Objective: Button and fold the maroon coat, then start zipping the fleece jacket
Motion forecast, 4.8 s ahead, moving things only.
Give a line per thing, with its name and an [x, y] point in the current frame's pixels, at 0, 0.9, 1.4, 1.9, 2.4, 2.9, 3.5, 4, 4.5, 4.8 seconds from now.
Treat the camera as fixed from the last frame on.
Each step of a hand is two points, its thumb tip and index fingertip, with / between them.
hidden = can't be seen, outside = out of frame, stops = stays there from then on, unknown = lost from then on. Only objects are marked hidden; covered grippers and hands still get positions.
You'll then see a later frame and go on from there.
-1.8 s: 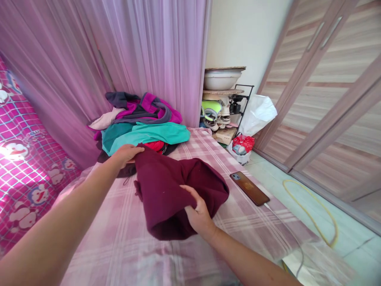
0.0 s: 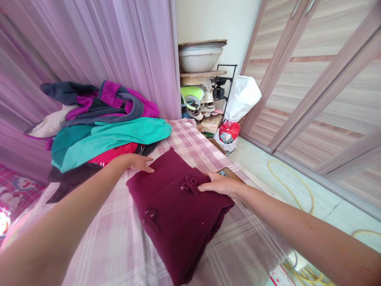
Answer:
maroon coat: [177, 208] [155, 153] [165, 188] [172, 184] [175, 186] [176, 181] [174, 181] [173, 187] [171, 187] [168, 189]
left hand: [156, 170]/[156, 158] [131, 177]/[139, 157] [146, 210]/[149, 194] [134, 193]/[136, 174] [132, 186]/[132, 181] [142, 179]/[140, 176] [136, 177]/[131, 178] [133, 176]/[127, 168] [140, 193]/[154, 185] [135, 206]/[150, 200]
right hand: [197, 188]/[197, 180] [182, 161]/[174, 167] [189, 192]/[187, 191] [188, 163]/[185, 153] [196, 175]/[191, 162] [192, 157]/[191, 156] [192, 167]/[190, 156] [197, 181]/[195, 169] [193, 177]/[194, 166] [192, 181]/[193, 169]

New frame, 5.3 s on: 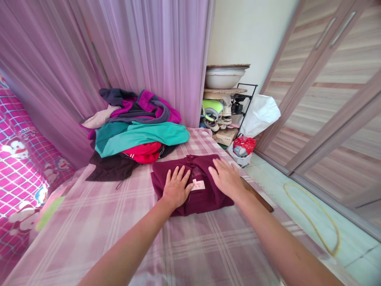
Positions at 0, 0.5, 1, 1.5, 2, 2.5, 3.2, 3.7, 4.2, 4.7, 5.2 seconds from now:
left hand: [193, 184]/[192, 171] [191, 185]/[190, 176] [186, 179]/[189, 174] [162, 174]/[165, 170] [156, 173]/[154, 172] [159, 200]/[157, 199] [163, 197]/[161, 200] [162, 206]/[161, 204] [159, 200]/[153, 180] [176, 209]/[183, 198] [175, 216]/[184, 199]
right hand: [209, 167]/[210, 159] [196, 165]/[195, 160] [196, 167]/[196, 161] [211, 162]/[206, 161] [213, 160]/[210, 157] [229, 182]/[227, 183] [226, 185]/[224, 188] [231, 192]/[231, 197] [229, 189]/[231, 172] [229, 196]/[213, 185] [225, 209]/[214, 186]

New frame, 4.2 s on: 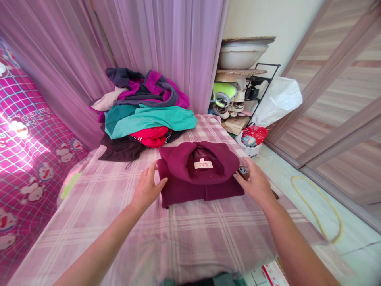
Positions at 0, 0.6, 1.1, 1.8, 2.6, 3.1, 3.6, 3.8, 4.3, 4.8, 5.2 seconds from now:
maroon coat: [199, 172] [197, 173] [195, 173] [189, 175] [190, 177] [190, 175] [196, 172] [198, 169] [195, 163] stops
left hand: [165, 180]/[159, 162] [181, 189]/[188, 180] [179, 195]/[189, 181] [150, 173]/[160, 170] [166, 173]/[163, 171] [182, 149]/[186, 143] [191, 141]/[195, 137] [181, 139]/[180, 138] [178, 140]/[174, 139] [160, 166]/[157, 173] [163, 184]/[165, 190]
right hand: [234, 174]/[238, 159] [233, 181]/[218, 170] [228, 193]/[219, 171] [182, 200]/[189, 200] [202, 161]/[207, 165] [217, 164]/[222, 165] unknown

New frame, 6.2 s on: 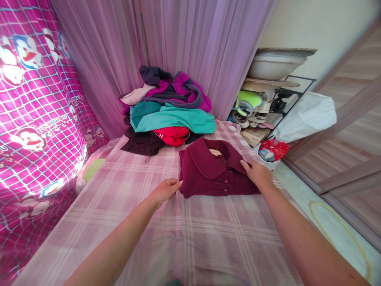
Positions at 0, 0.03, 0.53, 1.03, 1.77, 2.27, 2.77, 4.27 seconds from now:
left hand: [184, 181]/[177, 188] [185, 180]/[178, 188] [198, 182]/[197, 190] [190, 173]/[186, 183] [195, 174]/[188, 182] [190, 174]/[183, 180] [187, 168]/[185, 168] [205, 164]/[204, 155]

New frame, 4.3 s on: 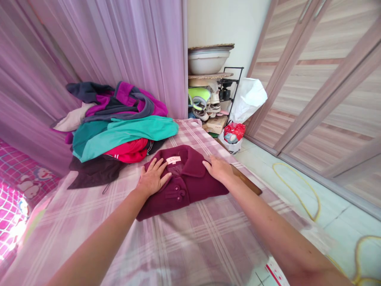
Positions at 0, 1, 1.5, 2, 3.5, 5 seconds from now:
left hand: [168, 173]/[168, 162] [170, 161]/[166, 155] [172, 162]/[168, 155] [170, 163]/[167, 155] [143, 206]/[140, 200] [144, 191]/[146, 200]
right hand: [203, 159]/[208, 156] [178, 160]/[182, 152] [179, 155]/[178, 149] [181, 156]/[180, 150] [188, 164]/[188, 157] [213, 174]/[213, 182]

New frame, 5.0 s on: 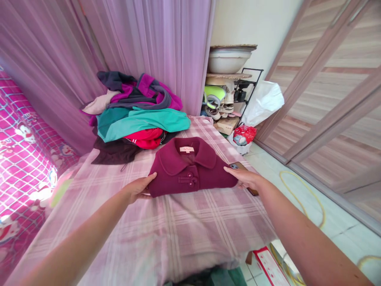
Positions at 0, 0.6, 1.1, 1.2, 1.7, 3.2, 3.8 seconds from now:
maroon coat: [189, 168] [191, 168] [191, 167] [189, 166] [188, 161] [204, 140] [206, 138]
left hand: [160, 172]/[160, 181] [157, 178]/[158, 183] [159, 179]/[159, 178] [160, 178]/[159, 176] [159, 169]/[159, 168] [188, 140]/[186, 138] [189, 136]/[185, 136]
right hand: [222, 167]/[221, 175] [222, 176]/[224, 179] [223, 173]/[226, 172] [223, 172]/[226, 169] [223, 164]/[223, 162] [226, 140]/[225, 136] [200, 128]/[206, 120]

